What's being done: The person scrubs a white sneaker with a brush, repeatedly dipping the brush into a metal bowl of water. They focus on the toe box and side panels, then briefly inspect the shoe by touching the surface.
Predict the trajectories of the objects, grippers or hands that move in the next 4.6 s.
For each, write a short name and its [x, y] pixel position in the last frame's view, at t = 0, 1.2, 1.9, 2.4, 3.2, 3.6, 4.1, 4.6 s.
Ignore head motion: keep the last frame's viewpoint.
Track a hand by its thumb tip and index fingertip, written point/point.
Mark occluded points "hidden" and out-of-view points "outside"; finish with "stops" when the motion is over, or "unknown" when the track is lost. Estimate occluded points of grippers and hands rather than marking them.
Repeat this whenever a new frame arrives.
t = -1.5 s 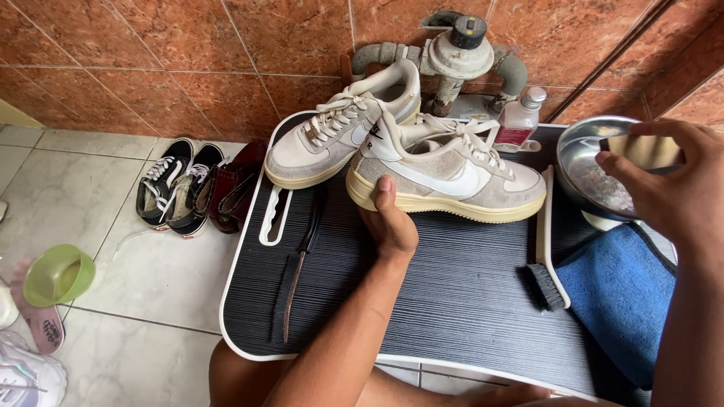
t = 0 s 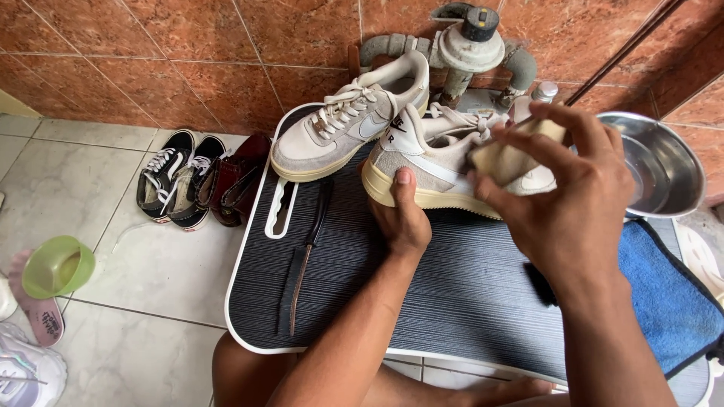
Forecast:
white and grey Nike sneaker: [450, 170] [441, 168] [443, 170] [436, 167] [422, 165] [410, 155] [433, 165] [438, 166]
wooden block scrub brush: [515, 153] [488, 154] [498, 147] [482, 162] [481, 141] [451, 162] [490, 139] [496, 141]
left hand: [402, 173]/[390, 148] [411, 175]/[391, 148] [404, 174]/[389, 147] [407, 174]/[390, 150] [409, 172]/[376, 144] [407, 170]/[380, 147] stops
right hand: [470, 177]/[499, 131] [451, 192]/[467, 143] [458, 175]/[478, 133] [448, 196]/[460, 150] [432, 163]/[456, 123] [409, 185]/[429, 147] [443, 158]/[473, 122] [455, 152]/[486, 119]

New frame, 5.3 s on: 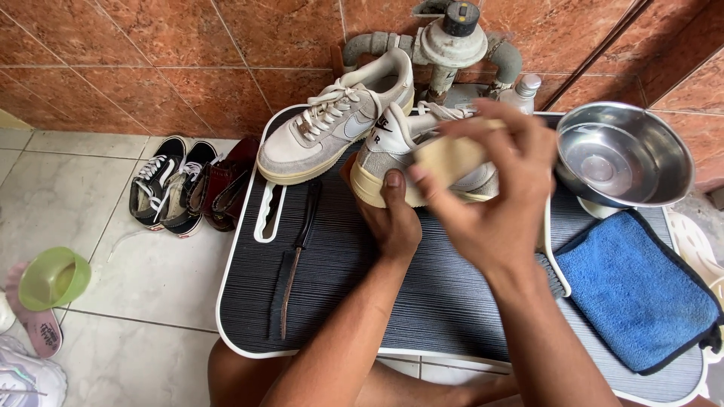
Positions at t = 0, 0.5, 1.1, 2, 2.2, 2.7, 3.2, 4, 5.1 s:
white and grey Nike sneaker: [407, 156] [412, 161] [429, 162] [435, 164] [442, 162] [442, 162] [442, 162] [449, 164] [449, 164]
wooden block scrub brush: [457, 155] [458, 165] [489, 145] [490, 137] [509, 134] [508, 170] [497, 182] [617, 151] [630, 150]
right hand: [414, 166]/[445, 129] [417, 183]/[441, 144] [447, 153]/[476, 126] [444, 145]/[473, 114] [468, 134]/[503, 106] [470, 199]/[479, 144] [460, 215]/[461, 157] [584, 154]/[625, 137] [591, 154]/[625, 141]

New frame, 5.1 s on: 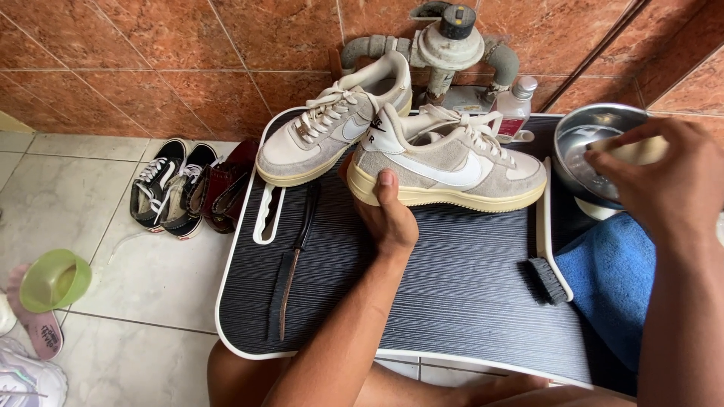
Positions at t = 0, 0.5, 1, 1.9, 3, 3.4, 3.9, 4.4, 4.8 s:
white and grey Nike sneaker: [446, 165] [446, 165] [423, 164] [401, 154] [438, 167] [426, 165] [441, 166] [424, 164] [438, 163]
wooden block scrub brush: [628, 151] [634, 143] [462, 152] [432, 146] [486, 142] [467, 158] [513, 199] [478, 159] [468, 204]
right hand: [589, 156]/[623, 143] [597, 144]/[639, 122] [429, 180]/[449, 139] [399, 181]/[423, 128] [449, 162]/[475, 120] [433, 184]/[456, 140] [508, 212]/[538, 186] [435, 174]/[482, 139] [434, 226]/[473, 195]

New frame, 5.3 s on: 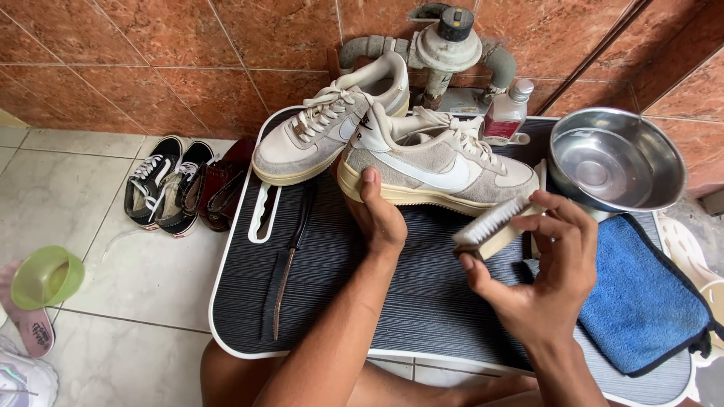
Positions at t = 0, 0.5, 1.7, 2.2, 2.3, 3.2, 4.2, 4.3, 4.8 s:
white and grey Nike sneaker: [434, 165] [430, 167] [421, 163] [424, 162] [424, 162] [425, 163] [425, 157] [421, 158] [414, 164]
wooden block scrub brush: [498, 228] [478, 250] [460, 231] [460, 231] [460, 231] [506, 225] [530, 217] stops
left hand: [372, 173]/[354, 142] [355, 171]/[339, 149] [359, 175]/[344, 151] [356, 175]/[341, 148] [357, 174]/[340, 152] [336, 167]/[334, 143] [332, 150]/[330, 132] [326, 156]/[323, 135] [319, 153]/[325, 120]
right hand: [469, 250]/[520, 223] [455, 287]/[480, 249] [406, 224]/[431, 154] [405, 236]/[418, 172] [408, 230]/[426, 166] [487, 242]/[488, 237] [455, 254]/[469, 244] [455, 254]/[469, 242] [467, 250]/[482, 236]

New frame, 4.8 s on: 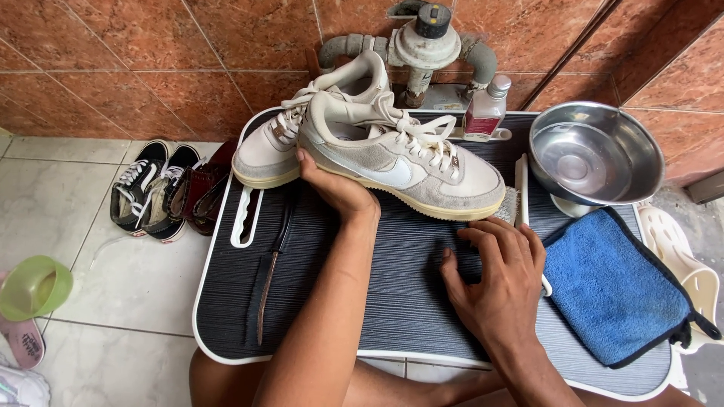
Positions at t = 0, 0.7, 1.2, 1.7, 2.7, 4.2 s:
right hand: [449, 248]/[463, 234] [439, 248]/[463, 206] [451, 224]/[475, 197] [401, 199]/[425, 156] [388, 183]/[426, 150] [405, 161]/[425, 153]

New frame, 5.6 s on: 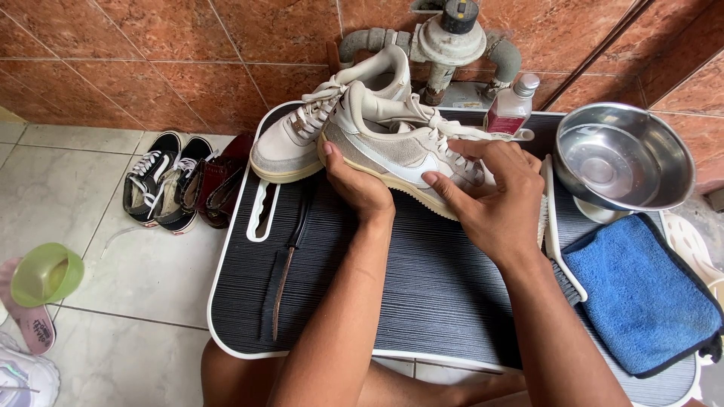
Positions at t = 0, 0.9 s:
right hand: [429, 174]/[451, 148] [434, 159]/[448, 146]

